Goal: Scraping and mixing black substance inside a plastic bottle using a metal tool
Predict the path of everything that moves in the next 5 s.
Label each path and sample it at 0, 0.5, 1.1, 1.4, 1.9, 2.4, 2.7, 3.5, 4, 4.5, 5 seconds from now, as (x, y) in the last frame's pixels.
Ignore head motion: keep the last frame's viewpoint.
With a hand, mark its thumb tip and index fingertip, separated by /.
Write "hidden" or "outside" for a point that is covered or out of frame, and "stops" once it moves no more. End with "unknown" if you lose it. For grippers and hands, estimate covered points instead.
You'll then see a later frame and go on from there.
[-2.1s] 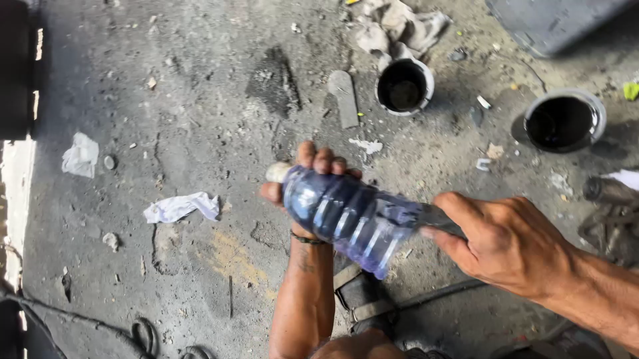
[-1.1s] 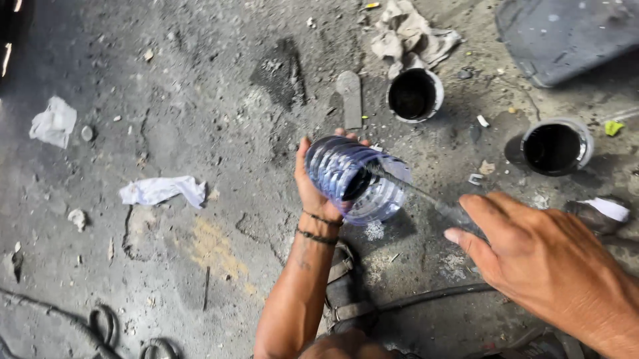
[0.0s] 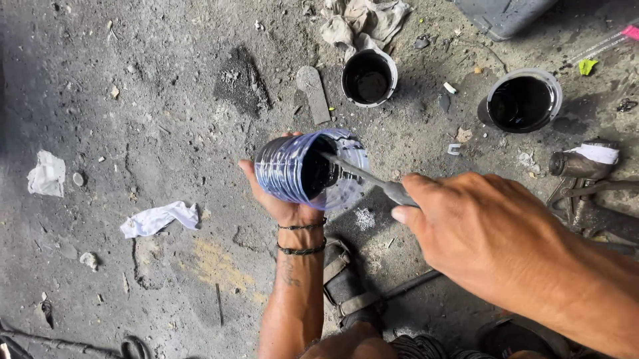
cut clear plastic bottle: (310, 170) (305, 178) (302, 178) (308, 185) (308, 182) (321, 198) (312, 191) (309, 193) (295, 183) (283, 187) (274, 190)
metal tool with gray handle: (385, 186) (371, 187) (371, 189) (371, 186) (378, 192) (392, 201) (363, 204) (365, 206) (339, 199) (323, 205) (317, 211)
left hand: (240, 161)/(285, 134) (235, 170)/(274, 144) (242, 163)/(277, 137) (250, 160)/(284, 138) (245, 163)/(287, 138) (243, 160)/(291, 139) (248, 154)/(293, 141) (242, 150)/(285, 135) (236, 153)/(274, 134) (231, 160)/(269, 138) (230, 159)/(268, 137)
right hand: (408, 217)/(415, 193) (395, 208)/(399, 219) (389, 216)/(393, 212) (391, 216)/(398, 186) (397, 221)/(410, 211) (427, 229)/(447, 220) (378, 220)/(401, 243) (413, 226)/(417, 219) (363, 212)/(366, 206) (337, 220)/(347, 213) (326, 228)/(344, 227)

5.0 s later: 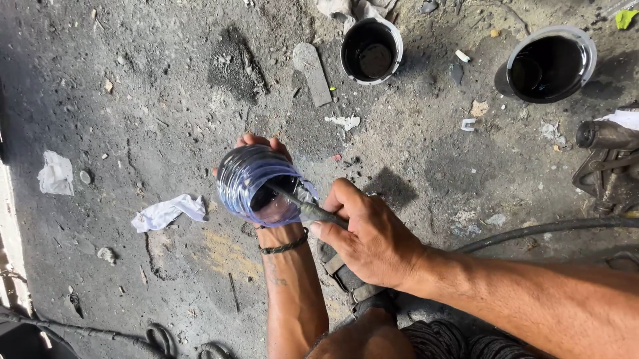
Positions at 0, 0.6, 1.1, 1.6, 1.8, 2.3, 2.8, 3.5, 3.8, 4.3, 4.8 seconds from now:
cut clear plastic bottle: (264, 184) (275, 184) (284, 182) (291, 197) (277, 203) (276, 198) (282, 154) (253, 191) (256, 187) (221, 174) (230, 175)
metal tool with gray handle: (306, 207) (311, 198) (324, 188) (336, 219) (303, 226) (300, 225) (337, 168) (268, 176) (301, 181) (345, 158) (317, 188)
black dried paint chunk: hidden hidden hidden hidden hidden hidden hidden (253, 201) (285, 215) (323, 143) (323, 143)
left hand: (212, 156)/(248, 129) (211, 171)/(248, 144) (235, 163)/(263, 143) (239, 173)/(269, 169) (235, 180)/(275, 162) (222, 179)/(245, 170) (221, 171)/(237, 150) (196, 167)/(233, 151) (184, 167)/(218, 157) (160, 171)/(182, 147) (175, 173)/(188, 151)
right hand: (318, 225)/(337, 222) (327, 220)/(336, 206) (344, 201)/(352, 198) (352, 216)/(364, 231) (329, 238)/(328, 236) (312, 236)/(306, 219) (351, 184)/(352, 174) (293, 166)/(293, 171) (330, 169)/(363, 180) (386, 151)/(372, 150) (336, 200)/(320, 183)

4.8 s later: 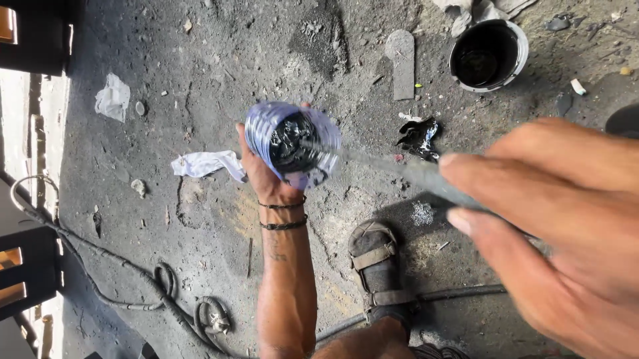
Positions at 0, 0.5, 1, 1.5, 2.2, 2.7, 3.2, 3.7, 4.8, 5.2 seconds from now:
cut clear plastic bottle: (292, 143) (294, 141) (292, 145) (296, 140) (284, 145) (288, 151) (291, 158) (294, 167) (303, 163) (302, 159)
metal tool with gray handle: (411, 172) (360, 151) (354, 156) (354, 152) (350, 153) (358, 156) (367, 156) (366, 171) (362, 148) (350, 149)
left hand: (242, 126)/(261, 108) (235, 135)/(257, 116) (234, 138)/(254, 123) (233, 138)/(256, 117) (223, 140)/(250, 110) (221, 143)/(256, 108) (214, 152)/(252, 120) (230, 135)/(263, 126) (243, 131)/(294, 113) (247, 128)/(286, 110)
right hand: (426, 190)/(419, 167) (400, 180)/(379, 147) (394, 182)/(377, 161) (395, 184)/(384, 164) (384, 185)/(375, 162) (396, 189)/(383, 164) (402, 184)/(391, 162) (419, 201)/(404, 187) (396, 156)/(409, 181) (371, 168)/(392, 171)

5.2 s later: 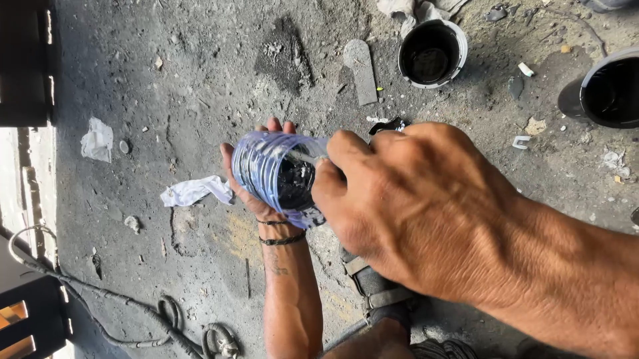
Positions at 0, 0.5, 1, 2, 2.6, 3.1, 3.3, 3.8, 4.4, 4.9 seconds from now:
cut clear plastic bottle: (281, 174) (272, 177) (276, 181) (291, 156) (281, 166) (289, 167) (288, 168) (299, 165) (303, 166) (305, 167)
metal tool with gray handle: (316, 162) (315, 157) (321, 162) (354, 162) (370, 173) (358, 182) (338, 165) (343, 141) (333, 143) (350, 148)
left hand: (222, 149)/(258, 128) (230, 140)/(260, 120) (231, 136)/(256, 117) (233, 139)/(249, 123) (235, 149)/(237, 134) (239, 146)/(246, 134) (240, 144)/(249, 133) (244, 145)/(257, 138) (250, 135)/(267, 131) (252, 136)/(266, 134)
right hand: (338, 177)/(359, 178) (330, 172)/(332, 153) (339, 176)/(336, 159) (388, 178)/(389, 174) (420, 202)/(396, 175) (406, 192)/(394, 192) (365, 179)/(403, 199) (377, 162)/(412, 170) (382, 146)/(397, 152) (396, 147)/(422, 160)

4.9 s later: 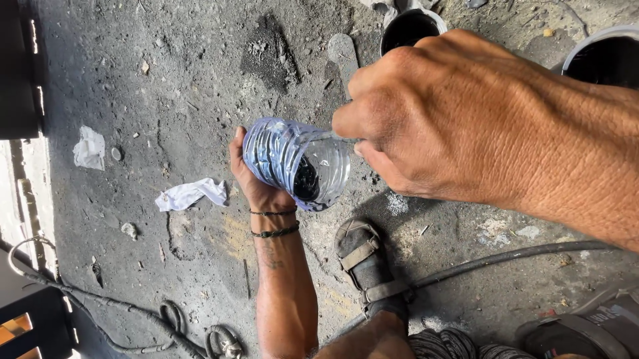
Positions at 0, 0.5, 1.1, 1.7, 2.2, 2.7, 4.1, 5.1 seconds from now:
cut clear plastic bottle: (295, 161) (301, 161) (301, 162) (298, 164) (300, 166) (293, 162) (308, 156) (305, 162)
metal tool with gray handle: (333, 136) (325, 135) (365, 139) (366, 149) (361, 149) (359, 171) hidden (371, 150)
left hand: (238, 131)/(252, 129) (245, 129)/(265, 126) (244, 129)/(261, 127) (247, 129)/(264, 126) (245, 131)/(273, 123) (241, 127)/(268, 121) (257, 122)/(284, 120) (261, 119)/(273, 125)
right hand: (380, 132)/(407, 144) (384, 148)/(389, 154) (397, 143)/(421, 152) (406, 146)/(417, 155) (380, 151)/(398, 152) (401, 166)/(393, 163) (392, 162)/(391, 156) (393, 150)/(390, 152)

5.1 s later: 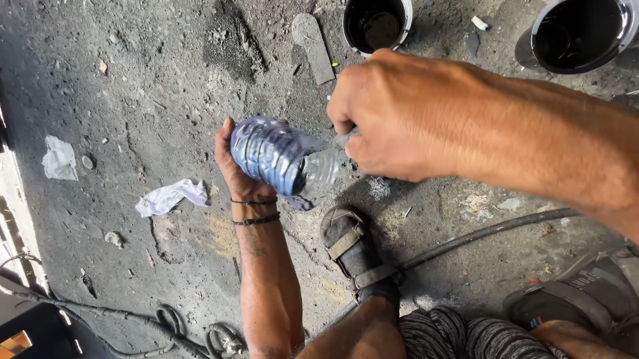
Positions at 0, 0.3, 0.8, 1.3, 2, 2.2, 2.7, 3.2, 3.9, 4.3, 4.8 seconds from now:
cut clear plastic bottle: (281, 159) (277, 161) (270, 163) (288, 162) (289, 162) (297, 159) (296, 163) (278, 173) (277, 175) (279, 177) (308, 161)
metal tool with gray handle: (341, 142) (342, 149) (344, 163) (352, 160) (351, 163) (365, 160) (376, 172) (377, 192) (370, 196) (368, 202) (365, 175)
left hand: (227, 119)/(242, 123) (224, 119)/(243, 121) (229, 125)/(253, 123) (227, 132)/(256, 125) (238, 121)/(272, 112) (233, 123)/(269, 111) (220, 128)/(258, 113) (208, 134)/(246, 121) (217, 134)/(250, 122) (223, 138)/(251, 127) (244, 132)/(274, 116)
right hand: (364, 138)/(362, 141) (364, 145)/(365, 144) (358, 167)/(355, 164) (384, 166)/(396, 182) (372, 172)/(361, 164) (385, 172)/(382, 163) (415, 187)/(401, 175) (417, 204)/(401, 193) (404, 204)/(392, 200) (397, 207)/(385, 205) (401, 190)/(401, 191)

